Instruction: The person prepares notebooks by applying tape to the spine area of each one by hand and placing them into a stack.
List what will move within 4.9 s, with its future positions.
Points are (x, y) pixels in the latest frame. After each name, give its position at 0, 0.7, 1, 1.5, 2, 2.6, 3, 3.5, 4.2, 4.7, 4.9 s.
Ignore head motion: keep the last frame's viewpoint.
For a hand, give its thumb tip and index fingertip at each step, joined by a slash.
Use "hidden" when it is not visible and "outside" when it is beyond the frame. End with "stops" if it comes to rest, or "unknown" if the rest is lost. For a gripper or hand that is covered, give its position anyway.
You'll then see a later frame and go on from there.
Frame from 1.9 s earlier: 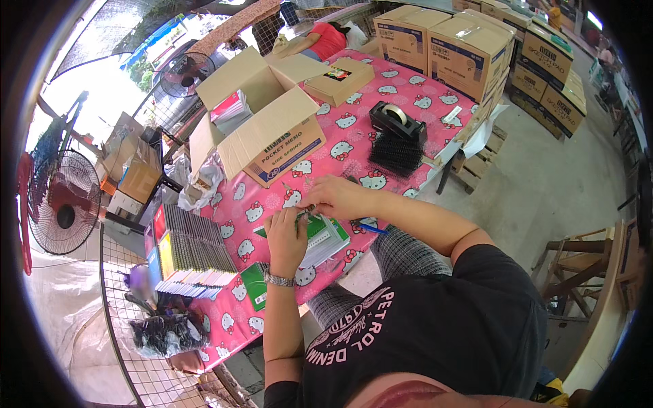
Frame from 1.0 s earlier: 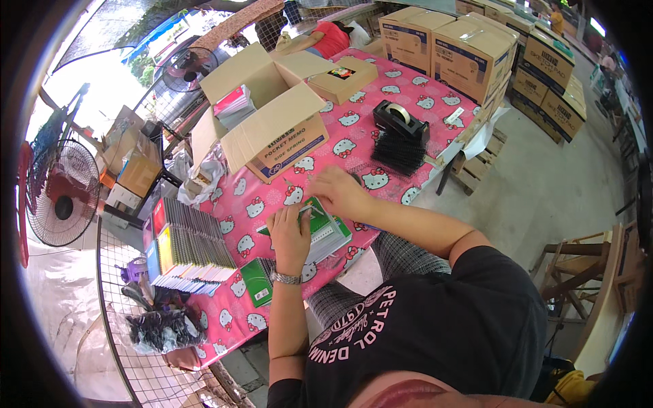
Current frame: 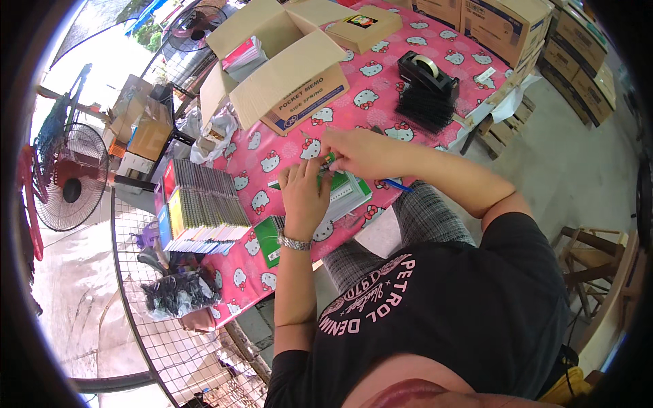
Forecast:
blue-handled pliers: (394, 185) (394, 185) (394, 185) (394, 185) (384, 176) (310, 184) (309, 184) (367, 146) (385, 179) stops
dark green rubber pad: (377, 132) (327, 139) (324, 147) (306, 145) (352, 154) (352, 154) (352, 154) (352, 154) (352, 154) hidden hidden
green pocket notebook: (319, 176) (319, 170) (315, 173) (311, 169) (305, 158) (307, 152) (309, 153) (254, 218) (265, 239) stops
green pocket notebook: hidden hidden hidden (311, 196) (311, 196) (311, 196) (311, 196) (311, 196) (307, 182) (310, 180) (305, 175)
black spiral coil: (329, 163) (347, 159) (342, 159) (324, 158) (302, 146) (305, 142) (306, 142) (272, 211) (280, 233) stops
left hand: (328, 173)/(322, 160) (331, 169)/(313, 160) (329, 167)/(310, 158) (312, 169)/(297, 160) (288, 164)/(285, 159) (295, 163)/(291, 158) (296, 169)/(294, 161) (250, 233)/(245, 230) (313, 197)/(304, 186) (310, 166)/(308, 158) (317, 158)/(309, 153)
right hand: (332, 160)/(331, 146) (340, 148)/(324, 145) (335, 141)/(318, 146) (316, 142)/(305, 144) (382, 176)/(377, 151) (326, 191)/(311, 161) (322, 189)/(308, 166) (370, 162)/(366, 139) (408, 113)/(404, 106) (338, 150)/(327, 140) (333, 144)/(324, 136)

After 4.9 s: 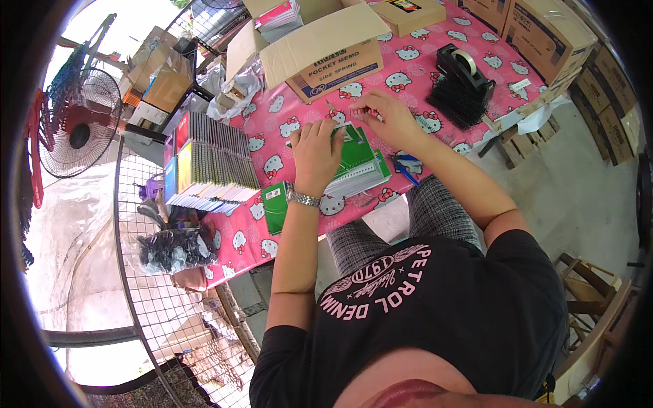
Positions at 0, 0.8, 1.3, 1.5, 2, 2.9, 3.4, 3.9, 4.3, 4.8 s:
blue-handled pliers: (405, 166) (405, 166) (405, 166) (405, 166) (405, 166) (398, 161) (355, 160) (404, 137) (408, 169) (408, 169)
dark green rubber pad: hidden hidden (377, 110) (366, 120) (360, 113) (381, 135) stops
green pocket notebook: (337, 145) (348, 146) (344, 144) (350, 143) (346, 145) (336, 127) (351, 124) (263, 164) (284, 201) (285, 207)
black spiral coil: (362, 112) (364, 128) (368, 129) (375, 132) (371, 134) (333, 115) (350, 114) (259, 158) (294, 201) (290, 205)
left hand: (342, 131)/(334, 125) (357, 136)/(353, 123) (347, 142)/(335, 131) (359, 143)/(343, 132) (356, 143)/(338, 130) (314, 135)/(312, 130) (330, 146)/(327, 135) (248, 158)/(251, 154) (279, 188)/(275, 175) (286, 184)/(277, 169)
right hand: (361, 120)/(353, 110) (367, 123)/(355, 104) (375, 120)/(382, 113) (366, 116)/(354, 116) (365, 124)/(348, 115) (395, 167)/(398, 141) (367, 172)/(357, 140) (400, 154)/(400, 131) (414, 141)/(418, 125) (422, 106)/(421, 98)

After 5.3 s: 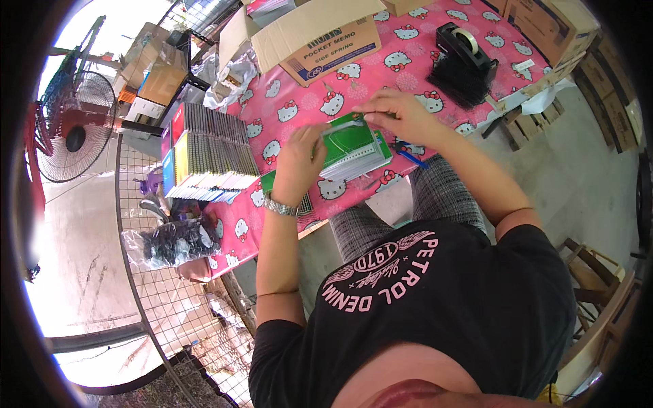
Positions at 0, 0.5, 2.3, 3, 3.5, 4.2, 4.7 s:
blue-handled pliers: (408, 154) (408, 154) (408, 154) (408, 154) (407, 152) (335, 138) (394, 116)
dark green rubber pad: (377, 115) (377, 115) (362, 98) (343, 96) (399, 105) stops
green pocket notebook: (342, 134) (337, 132) (354, 126) (341, 123) (343, 107) (343, 106) (260, 165)
black spiral coil: (365, 114) (352, 109) (380, 118) (343, 114) (339, 94) (334, 97) (242, 168)
left hand: (325, 144)/(329, 131) (336, 118)/(330, 111) (358, 127)/(342, 112) (332, 123)/(318, 113) (316, 117)/(312, 113) (318, 124)/(319, 117) (253, 184)/(252, 182)
right hand: (370, 118)/(358, 107) (359, 115)/(349, 107) (374, 89)/(359, 93) (354, 83)/(334, 87) (408, 158)/(407, 136) (345, 147)/(339, 119) (394, 130)/(392, 109)

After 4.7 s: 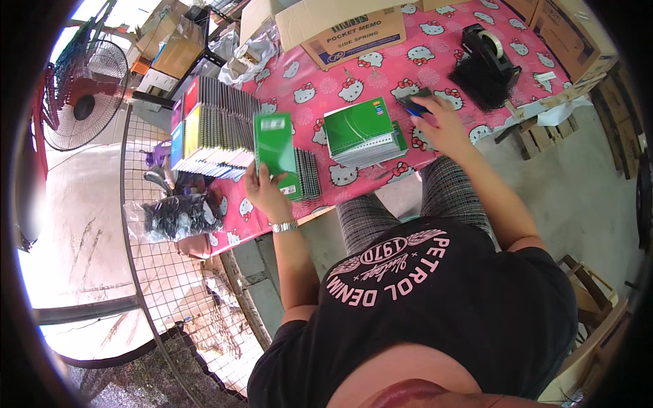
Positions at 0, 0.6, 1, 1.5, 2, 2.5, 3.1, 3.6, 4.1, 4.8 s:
blue-handled pliers: (416, 108) (434, 143) stops
dark green rubber pad: (413, 99) (413, 99) (413, 99) (413, 99) (413, 99) (413, 99) (413, 99) (413, 99) (413, 99) (381, 96)
green pocket notebook: (274, 144) (286, 169) (284, 167) (289, 172) stops
green pocket notebook: (358, 124) (358, 124) (358, 124) (363, 122) (367, 123) (365, 115) (371, 120) stops
black spiral coil: (255, 145) (299, 169) (296, 168) (301, 168) (301, 168) hidden hidden hidden hidden hidden
black spiral coil: hidden hidden hidden (407, 97) (401, 99) (393, 101) (383, 105) (379, 106) (395, 109) (398, 109)
left hand: (264, 163)/(263, 161) (291, 174)/(276, 173) (301, 161)/(280, 160) (361, 147)/(366, 135) (363, 146)/(364, 133) (348, 110)/(345, 99) (362, 118)/(360, 108) (363, 118)/(361, 108) (367, 119)/(364, 106) (371, 119)/(354, 105)
right hand: (413, 123)/(413, 102) (455, 88)/(456, 83) (457, 76)/(455, 68) (405, 100)/(397, 88) (394, 102)/(386, 90) (373, 121)/(375, 98) (383, 107)/(371, 88) (382, 116)/(368, 101) (384, 89)/(387, 76) (390, 91)/(365, 87)

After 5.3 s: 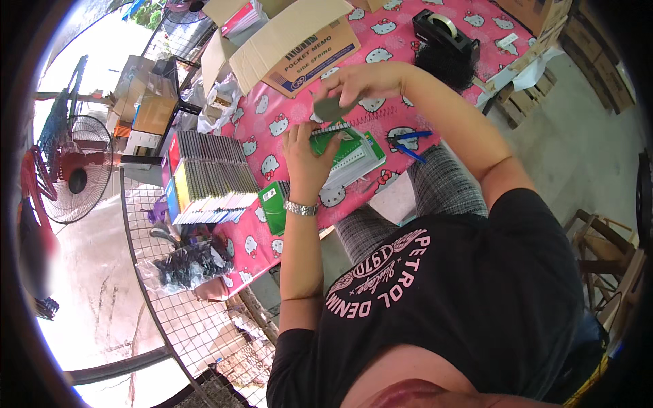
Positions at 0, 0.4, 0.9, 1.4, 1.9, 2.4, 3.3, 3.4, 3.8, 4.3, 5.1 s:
blue-handled pliers: (406, 143) (406, 143) (406, 143) (324, 160) (337, 150) (408, 145) stops
dark green rubber pad: (330, 108) (312, 110) (374, 112) stops
green pocket notebook: (326, 141) (324, 137) (319, 123) (322, 120) (289, 136) (282, 201) (271, 203) stops
green pocket notebook: hidden (324, 162) (324, 162) (324, 162) (324, 162) (324, 162) (326, 153) (328, 152) (330, 151) (331, 148) (326, 154)
black spiral coil: (349, 123) (326, 124) (311, 116) (315, 114) (292, 130) (292, 198) (285, 199) (285, 199) hidden hidden hidden
black spiral coil: hidden hidden hidden hidden hidden hidden hidden (379, 89) (375, 102) stops
left hand: (337, 137)/(317, 127) (314, 138)/(303, 132) (298, 136)/(299, 134) (307, 142)/(306, 139) (272, 160)/(268, 150) (277, 184)/(268, 171) (339, 174)/(341, 156) (338, 174)/(340, 155) (337, 168)/(334, 147) (334, 166)/(333, 144) (314, 145)/(309, 132)
right hand: (345, 114)/(322, 111) (329, 114)/(313, 115) (400, 145)/(397, 116) (337, 167)/(326, 136) (341, 157)/(330, 143) (410, 117)/(407, 99) (388, 74)/(387, 68) (380, 90)/(378, 82) (373, 108)/(371, 99) stops

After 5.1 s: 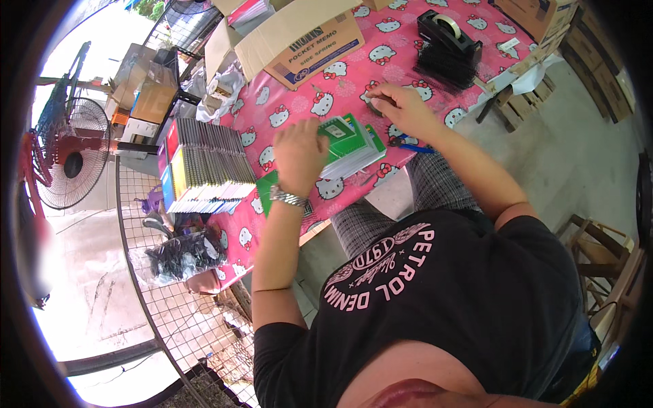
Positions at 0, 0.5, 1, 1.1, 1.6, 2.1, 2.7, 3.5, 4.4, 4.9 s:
blue-handled pliers: (409, 145) (409, 145) (409, 145) (409, 145) (409, 145) (409, 145) (409, 145) (409, 145) (403, 145) (339, 147)
dark green rubber pad: (379, 106) (379, 106) (379, 106) (379, 106) (377, 99) (376, 96) (362, 91) (333, 94) (383, 98) (383, 98)
green pocket notebook: (335, 137) (344, 130) (341, 134) (338, 137) (346, 125) (356, 116) (362, 118) (347, 117) (338, 113) (333, 110)
black spiral coil: (377, 98) (357, 110) (345, 122) (346, 122) (346, 123) (356, 131) (371, 115) (336, 117) (330, 108) (328, 106)
left hand: (317, 136)/(313, 123) (338, 135)/(332, 124) (335, 131)/(335, 120) (336, 130)/(335, 117) (347, 130)/(338, 117) (334, 140)/(317, 130) (345, 134)/(326, 123) (319, 132)/(308, 125) (307, 131)/(306, 128) (309, 132)/(304, 127)
right hand: (374, 104)/(372, 97) (358, 115)/(349, 105) (353, 121)/(343, 115) (355, 123)/(346, 117) (357, 123)/(345, 109) (367, 109)/(368, 99) (349, 107)/(328, 108) (325, 97)/(310, 102) (401, 146)/(397, 121) (346, 159)/(337, 129)

